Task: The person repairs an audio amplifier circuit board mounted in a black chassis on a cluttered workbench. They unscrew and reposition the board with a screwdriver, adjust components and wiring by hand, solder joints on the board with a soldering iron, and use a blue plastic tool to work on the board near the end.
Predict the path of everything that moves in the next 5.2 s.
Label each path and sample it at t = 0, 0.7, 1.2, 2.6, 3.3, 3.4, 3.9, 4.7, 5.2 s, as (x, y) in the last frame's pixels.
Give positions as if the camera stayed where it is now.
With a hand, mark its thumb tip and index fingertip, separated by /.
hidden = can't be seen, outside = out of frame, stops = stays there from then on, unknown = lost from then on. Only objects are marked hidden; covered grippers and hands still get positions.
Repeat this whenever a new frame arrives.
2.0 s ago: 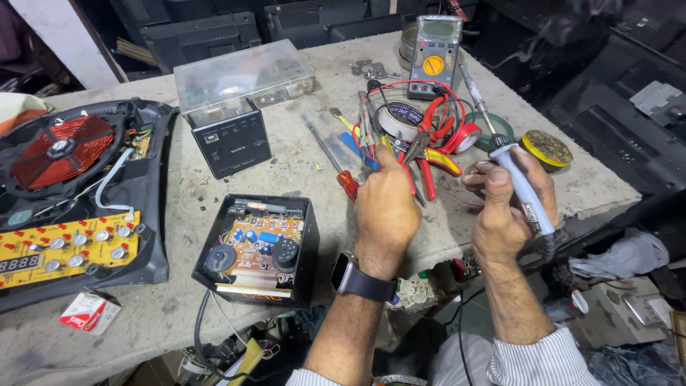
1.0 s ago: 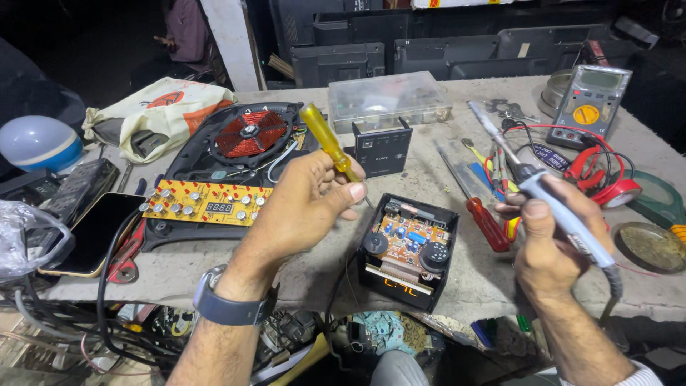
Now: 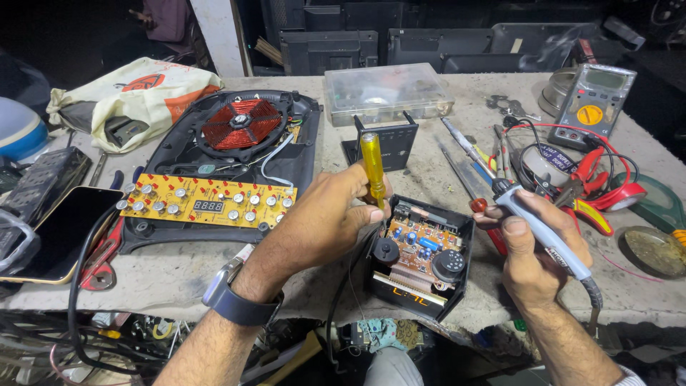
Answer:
light blue soldering iron: (517, 208) (516, 207) (518, 207) (530, 200) (528, 201) (528, 201) (528, 202) (571, 148) (522, 130)
yellow-handled screwdriver: (376, 182) (382, 180) (385, 184) (391, 181) (385, 177) (389, 177) (392, 180) (396, 186) (396, 185)
right hand: (514, 220)/(520, 199) (516, 220)/(521, 200) (515, 221)/(521, 200) (536, 214)/(543, 195) (531, 216)/(540, 197) (531, 216)/(541, 197) (533, 217)/(541, 199) (619, 122)/(592, 149) (537, 96)/(529, 122)

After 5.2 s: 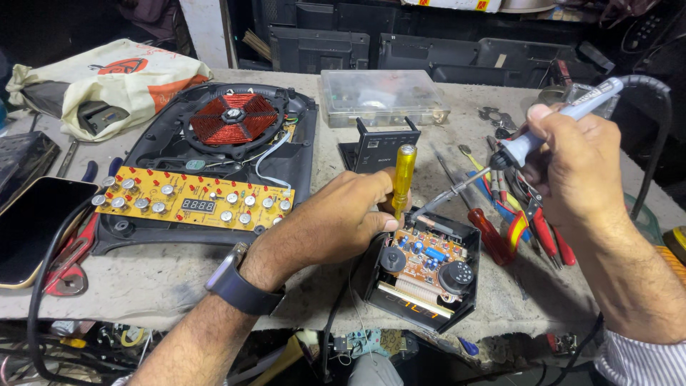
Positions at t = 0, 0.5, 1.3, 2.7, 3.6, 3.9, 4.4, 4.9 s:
light blue soldering iron: (525, 145) (496, 153) (489, 152) (514, 157) (554, 162) (556, 162) (553, 165) (549, 168)
right hand: (543, 112)/(532, 137) (504, 124)/(500, 146) (496, 124)/(493, 141) (542, 135)/(520, 147) (594, 139)/(563, 157) (597, 141)/(561, 158) (592, 143)/(559, 159) (587, 146)/(556, 163)

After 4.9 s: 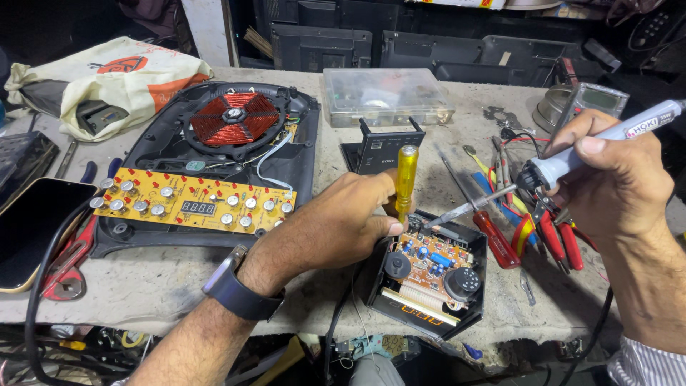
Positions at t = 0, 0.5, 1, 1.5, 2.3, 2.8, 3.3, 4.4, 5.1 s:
light blue soldering iron: (555, 167) (552, 166) (553, 167) (544, 167) (549, 166) (549, 167) (559, 168) (646, 232) (680, 255)
yellow-handled screwdriver: (404, 193) (397, 186) (403, 193) (400, 190) (401, 191) (404, 191) (403, 199) (470, 140) (449, 163)
left hand: (403, 230)/(392, 206) (400, 222)/(407, 198) (401, 230)/(394, 208) (403, 226)/(404, 206) (399, 227)/(389, 205) (400, 229)/(392, 209) (396, 234)/(389, 212) (432, 174)/(444, 147) (467, 200)/(476, 178)
right hand: (595, 144)/(563, 162) (594, 143)/(561, 160) (595, 144)/(562, 161) (582, 144)/(553, 158) (590, 142)/(557, 159) (590, 144)/(557, 158) (603, 145)/(569, 161) (642, 244)/(664, 216) (672, 280)/outside

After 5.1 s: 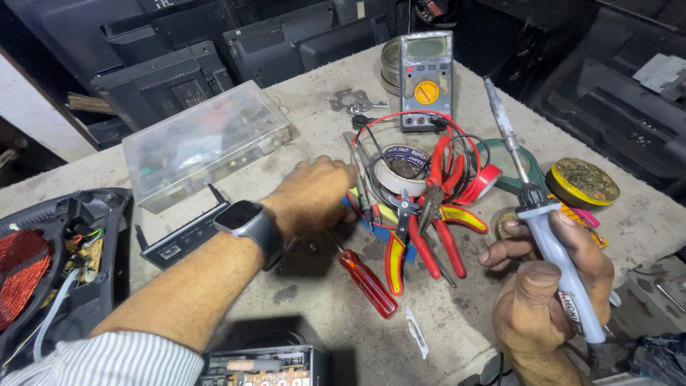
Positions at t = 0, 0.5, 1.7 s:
light blue soldering iron: (542, 227) (549, 225) (479, 116)
yellow-handled screwdriver: (282, 209) (280, 228) (280, 228)
flat blue strip tool: (373, 224) (356, 231) outside
left hand: (344, 215)/(344, 185) (321, 215)/(321, 211) (81, 333)/(117, 300)
right hand: (541, 270)/(564, 225) (554, 263)/(570, 218) (485, 199)/(492, 161)

